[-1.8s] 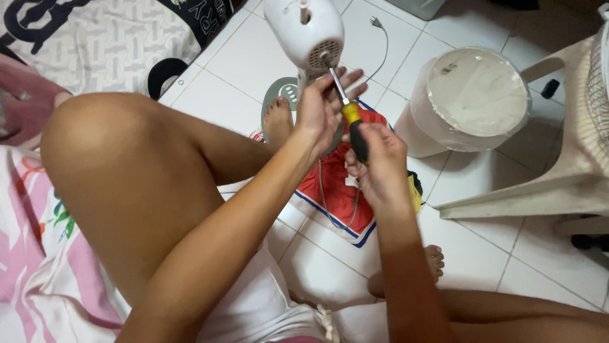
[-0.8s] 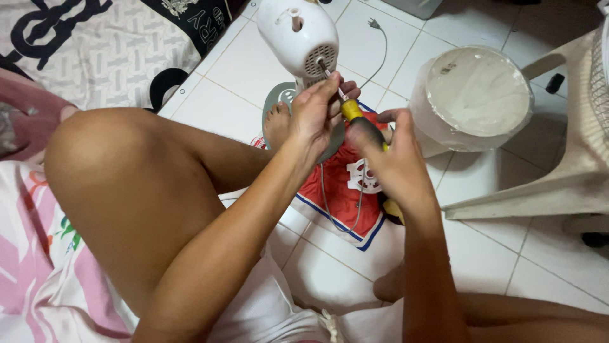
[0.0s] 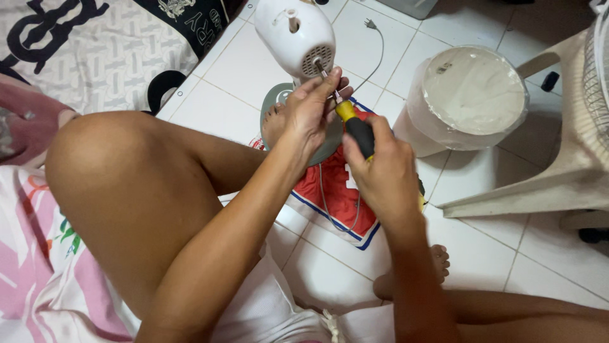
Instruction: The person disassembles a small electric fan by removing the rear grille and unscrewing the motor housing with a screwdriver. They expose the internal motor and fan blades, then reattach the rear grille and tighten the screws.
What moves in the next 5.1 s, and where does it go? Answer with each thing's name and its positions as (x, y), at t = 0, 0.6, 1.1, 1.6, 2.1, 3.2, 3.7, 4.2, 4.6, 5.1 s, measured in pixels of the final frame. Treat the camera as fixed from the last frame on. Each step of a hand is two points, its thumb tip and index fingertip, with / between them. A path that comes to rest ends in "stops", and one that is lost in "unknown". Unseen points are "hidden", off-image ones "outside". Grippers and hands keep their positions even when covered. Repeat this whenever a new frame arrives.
white electric fan with grey-green base: (304, 66) (304, 66) (304, 66) (304, 66) (304, 66) (308, 75) (312, 77) (313, 69) (306, 70) (313, 75)
yellow and black screwdriver: (346, 111) (353, 109) (344, 113) (346, 116) (357, 113) (348, 176) (348, 194) (330, 202) stops
left hand: (333, 73)/(339, 76) (334, 71)/(337, 76) (335, 73)/(340, 78) (328, 80)/(333, 77) (329, 78)/(342, 77) (274, 56)/(305, 83) (279, 40)/(313, 59) (280, 42)/(315, 55) (265, 59)/(314, 56) (285, 75)/(319, 69)
right hand: (350, 134)/(362, 130) (358, 130)/(368, 124) (351, 129)/(363, 124) (368, 129)/(360, 126) (394, 122)/(357, 139) (348, 180)/(349, 188) (343, 203)/(360, 191) (326, 86)/(359, 32) (319, 64)/(331, 25) (359, 94)/(355, 87)

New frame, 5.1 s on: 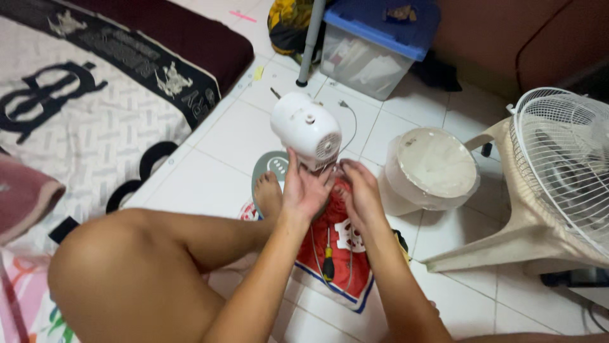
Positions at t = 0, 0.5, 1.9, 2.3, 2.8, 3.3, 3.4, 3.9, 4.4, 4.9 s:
white electric fan with grey-green base: (308, 149) (303, 150) (308, 186) (312, 164) (329, 144) (329, 141) (330, 141) (332, 139) (337, 143) (337, 140)
left hand: (286, 150)/(312, 144) (280, 150)/(290, 152) (313, 200)/(296, 187) (315, 184)/(303, 166) (324, 170)/(314, 145) (326, 164)/(315, 140) (327, 164)/(315, 139) (328, 160)/(318, 136) (331, 164)/(322, 138) (330, 161)/(327, 141)
right hand: (348, 165)/(343, 158) (304, 165)/(343, 126) (338, 165)/(339, 132) (351, 118)/(328, 112) (369, 87)/(337, 94) (365, 81)/(336, 91) (367, 81)/(337, 91) (367, 82)/(340, 90) (373, 87)/(346, 95) (385, 88)/(353, 90)

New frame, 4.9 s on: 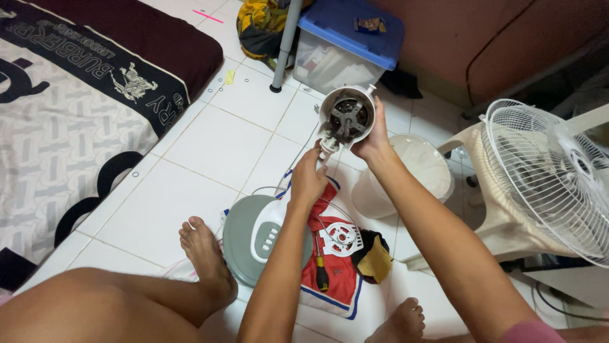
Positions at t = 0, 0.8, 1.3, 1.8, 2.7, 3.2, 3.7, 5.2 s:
white electric fan with grey-green base: (329, 147) (340, 148) (362, 141) (365, 142) (317, 165) (317, 160) (319, 164) (297, 182)
left hand: (323, 169)/(319, 148) (330, 171)/(328, 144) (343, 167)/(351, 138) (346, 170)/(352, 141) (321, 178)/(307, 148) (316, 174)/(286, 133) (305, 175)/(302, 144) (270, 140)/(286, 137)
right hand: (376, 95)/(344, 97) (397, 102)/(367, 95) (404, 113)/(384, 105) (410, 112)/(388, 105) (371, 129)/(347, 116) (372, 126)/(354, 116) (375, 138)/(362, 117) (303, 209)/(348, 158)

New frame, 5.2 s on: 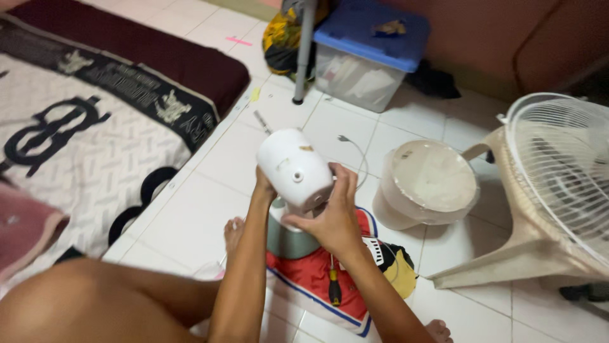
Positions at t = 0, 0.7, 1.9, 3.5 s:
left hand: (276, 149)/(292, 146) (263, 151)/(283, 144) (271, 156)/(285, 152) (271, 188)/(274, 149)
right hand: (288, 215)/(333, 165) (285, 216)/(327, 179) (278, 203)/(299, 143) (280, 204)/(318, 158)

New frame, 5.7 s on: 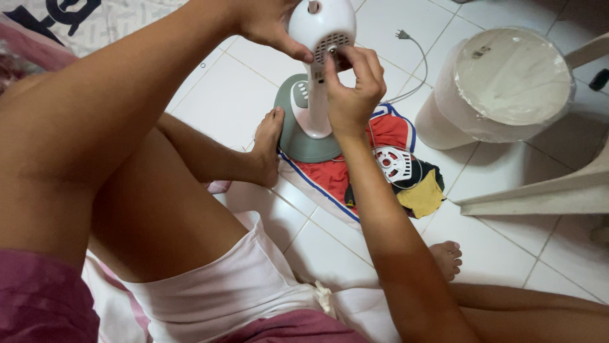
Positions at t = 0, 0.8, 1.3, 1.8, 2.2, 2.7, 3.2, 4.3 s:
white electric fan with grey-green base: (319, 61) (325, 61) (323, 64) (325, 68) (316, 79) (318, 72) (318, 71) (320, 57)
left hand: (305, 63)/(310, 12) (294, 61)/outside (299, 70)/outside (303, 64)/(349, 5) (297, 78)/(340, 7) (294, 73)/(341, 1) (296, 70)/outside (296, 74)/outside
right hand: (329, 56)/(339, 49) (333, 69)/(346, 59) (327, 79)/(340, 78) (343, 72)/(339, 73) (389, 37)/(380, 50) (333, 108)/(339, 72) (322, 122)/(342, 71) (322, 98)/(370, 56)

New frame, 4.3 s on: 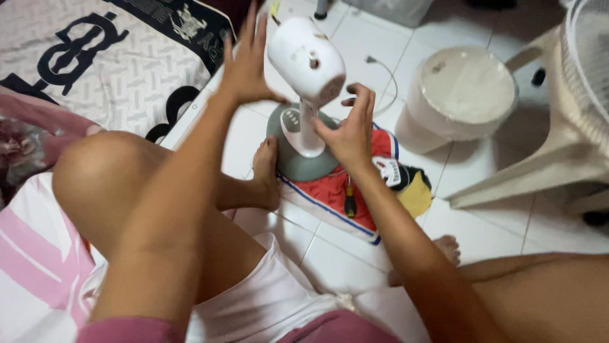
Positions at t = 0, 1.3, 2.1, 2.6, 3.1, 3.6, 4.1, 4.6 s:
white electric fan with grey-green base: (307, 88) (304, 94) (302, 79) (315, 88) (330, 96) (322, 98) (320, 98) (325, 96)
left hand: (286, 104)/(260, 15) (326, 99)/(302, 91) (286, 74)/(310, 70) (295, 74)/(317, 62) (293, 92)/(318, 78) (281, 91)/(304, 75) (278, 88)/(301, 72) (277, 94)/(300, 80)
right hand: (313, 121)/(349, 81) (307, 97)/(312, 31) (305, 93)/(312, 24) (326, 105)/(341, 29) (405, 180)/(408, 177) (393, 174)/(401, 174) (395, 179)/(404, 176) (335, 112)/(374, 43)

